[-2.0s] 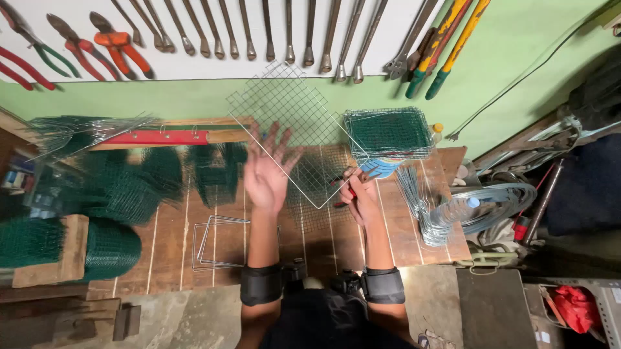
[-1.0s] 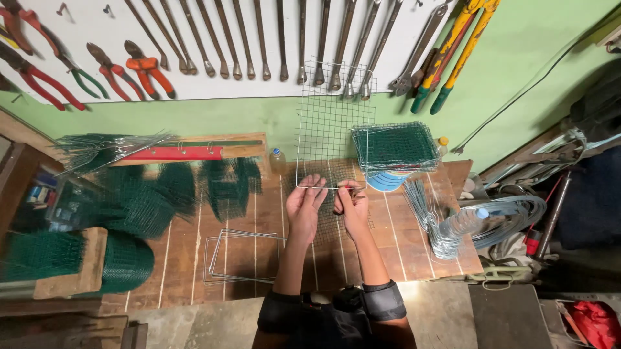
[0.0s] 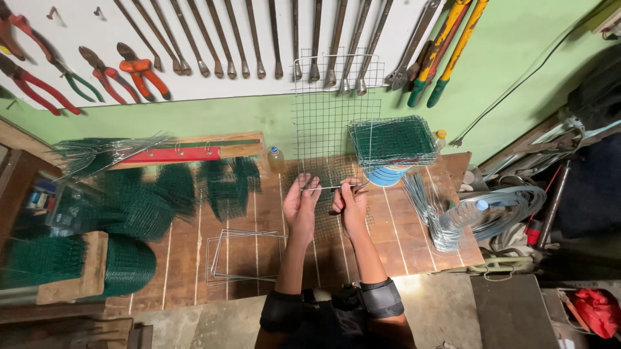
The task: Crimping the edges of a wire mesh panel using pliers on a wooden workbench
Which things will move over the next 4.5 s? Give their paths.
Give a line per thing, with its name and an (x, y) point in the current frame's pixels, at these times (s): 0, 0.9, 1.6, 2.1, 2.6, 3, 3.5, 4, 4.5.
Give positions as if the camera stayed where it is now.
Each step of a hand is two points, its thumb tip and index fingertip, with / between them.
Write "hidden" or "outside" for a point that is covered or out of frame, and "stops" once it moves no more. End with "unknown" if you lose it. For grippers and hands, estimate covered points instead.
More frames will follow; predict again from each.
wire mesh panel with rectangular frame: (332, 118) (326, 121) (318, 127) (307, 121) (318, 121) (317, 121) (316, 122) (314, 122) (330, 122)
small red-handled pliers: (347, 194) (346, 195) (345, 196) (353, 192) (355, 199) (354, 199) (353, 198) (352, 196) (362, 201)
left hand: (308, 189)/(305, 173) (298, 191)/(290, 175) (294, 190)/(288, 179) (308, 186)/(299, 171) (312, 185)/(303, 169) (311, 185)/(301, 170) (310, 185)/(304, 173) (320, 188)/(306, 170) (330, 189)/(318, 172)
right hand: (345, 183)/(344, 182) (342, 184)/(341, 184) (338, 184)/(338, 185) (343, 185)/(345, 179) (353, 186)/(352, 182) (353, 185)/(352, 182) (351, 185)/(348, 184) (347, 186)/(346, 182) (357, 189)/(353, 187)

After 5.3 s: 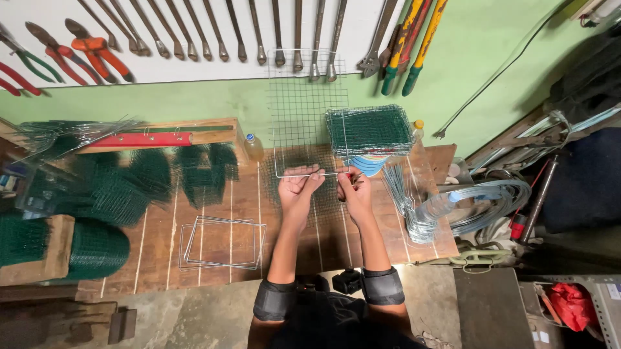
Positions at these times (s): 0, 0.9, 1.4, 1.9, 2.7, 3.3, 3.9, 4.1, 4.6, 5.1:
wire mesh panel with rectangular frame: (308, 113) (316, 115) (316, 120) (318, 121) (292, 120) (286, 123) (280, 126) (281, 126) (304, 135) (317, 144)
small red-handled pliers: (351, 183) (362, 186) (364, 189) (366, 188) (356, 193) (344, 187) (334, 191) (334, 191) (341, 184) (339, 187)
left hand: (316, 175)/(309, 169) (335, 180)/(318, 176) (333, 181)/(322, 178) (337, 181)/(325, 177) (326, 179)/(310, 181) (325, 178)/(308, 183) (323, 181)/(306, 186) (323, 180)/(309, 185) (322, 178)/(306, 177) (321, 180)/(310, 179)
right hand: (340, 175)/(339, 172) (343, 184)/(347, 177) (340, 187)/(349, 178) (344, 184)/(351, 178) (364, 172)/(349, 177) (341, 186)/(336, 192) (335, 186)/(334, 199) (335, 185)/(333, 199) (341, 185)/(335, 185) (340, 188)/(334, 185)

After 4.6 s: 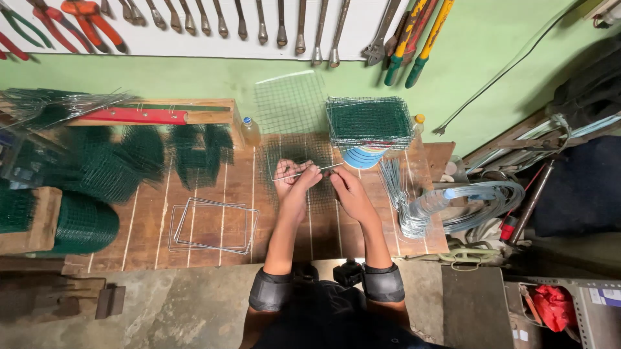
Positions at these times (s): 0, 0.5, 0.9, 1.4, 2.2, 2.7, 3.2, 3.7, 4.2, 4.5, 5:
wire mesh panel with rectangular frame: (297, 122) (310, 132) (310, 126) (323, 127) (319, 119) (305, 108) (302, 105) (295, 108) (299, 111) (312, 114) (313, 116)
small red-handled pliers: (332, 175) (330, 179) (330, 179) (344, 182) (346, 185) (342, 186) (342, 187) (344, 185) (346, 188) (348, 189) (354, 188)
left hand: (312, 167)/(297, 165) (312, 170)/(300, 168) (314, 171)/(302, 170) (319, 174)/(306, 172) (318, 178)/(304, 176) (323, 179)/(307, 177) (327, 181)/(311, 179) (325, 180)/(308, 182) (328, 180)/(312, 182) (330, 181)/(313, 184) (332, 180)/(317, 182)
right hand: (332, 176)/(326, 176) (330, 179)/(325, 176) (328, 183)/(324, 181) (331, 184)/(331, 171) (329, 186)/(334, 174) (331, 185)/(334, 180) (334, 186)/(335, 184) (331, 186)/(336, 182) (335, 186)/(338, 180) (336, 188)/(339, 184) (339, 188)/(344, 181)

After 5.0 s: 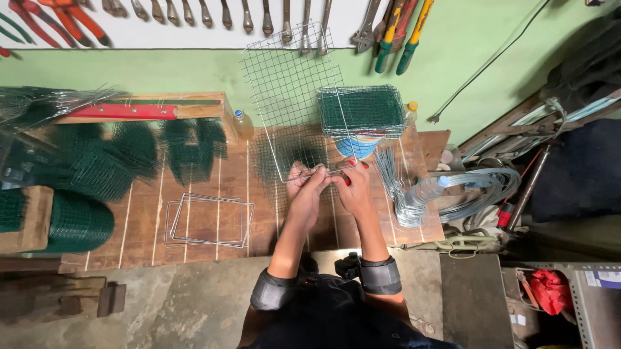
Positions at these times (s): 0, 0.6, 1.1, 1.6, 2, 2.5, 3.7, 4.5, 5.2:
wire mesh panel with rectangular frame: (302, 105) (295, 102) (290, 102) (295, 98) (299, 90) (300, 83) (281, 88) (279, 79) (268, 85)
small red-handled pliers: (345, 177) (341, 176) (343, 175) (345, 173) (363, 168) (337, 166) (315, 165) (308, 160) (312, 159)
left hand: (322, 169)/(307, 172) (319, 169)/(306, 174) (325, 169)/(310, 175) (329, 167)/(313, 172) (322, 165)/(308, 167) (293, 159)/(288, 157) (265, 165)/(262, 145) (262, 159)/(255, 142) (260, 160)/(259, 143)
right hand: (330, 177)/(335, 170) (327, 175)/(334, 170) (330, 171)/(337, 176) (332, 169)/(339, 174) (351, 166)/(353, 159) (336, 152)/(332, 159) (314, 150)/(310, 156) (309, 146)/(306, 151) (310, 145)/(309, 151)

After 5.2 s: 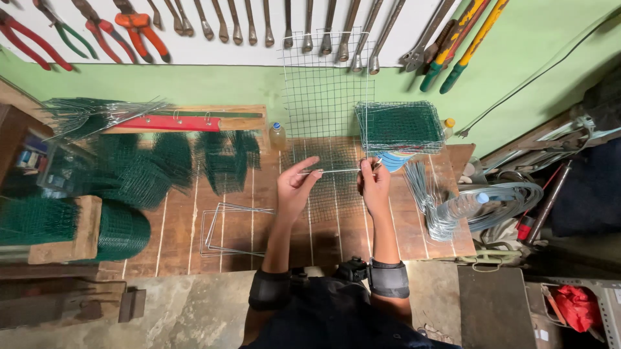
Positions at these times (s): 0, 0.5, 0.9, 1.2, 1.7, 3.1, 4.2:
wire mesh panel with rectangular frame: (328, 103) (292, 107) (304, 108) (302, 107) (299, 109) (346, 127) (324, 129)
small red-handled pliers: (366, 174) (344, 179) (337, 184) (335, 188) (333, 190) (344, 210) (342, 195)
left hand: (318, 174)/(316, 158) (320, 175)/(313, 158) (325, 176)/(320, 160) (326, 177)/(321, 161) (325, 176)/(320, 162) (328, 179)/(332, 172) (327, 190)/(325, 173)
right hand: (365, 161)/(362, 166) (344, 183)/(338, 186) (338, 182)/(333, 192) (338, 181)/(333, 193) (332, 182)/(325, 190) (338, 182)/(337, 204) (334, 194)/(331, 190)

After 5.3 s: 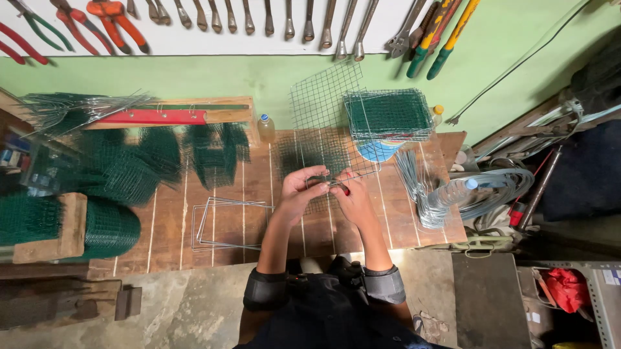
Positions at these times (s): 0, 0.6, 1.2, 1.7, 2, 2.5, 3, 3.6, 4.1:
wire mesh panel with rectangular frame: (332, 124) (309, 104) (321, 114) (327, 144) (338, 149) (332, 135) (308, 116) (311, 106) (376, 132)
small red-handled pliers: (341, 186) (338, 186) (338, 186) (345, 181) (343, 180) (341, 186) (346, 187) (370, 167) (428, 153)
left hand: (324, 186)/(325, 169) (323, 183)/(323, 169) (323, 178)/(323, 169) (318, 181)/(320, 168) (316, 183)/(322, 173) (318, 187)/(320, 174) (321, 183)/(318, 165) (313, 163)/(282, 134) (296, 135)/(294, 131)
right hand: (329, 189)/(333, 183) (331, 184)/(330, 182) (330, 183)/(337, 192) (329, 187)/(334, 179) (326, 191)/(333, 184) (327, 192)/(332, 190) (332, 187)/(344, 181) (357, 160)/(357, 164) (414, 153)/(414, 156)

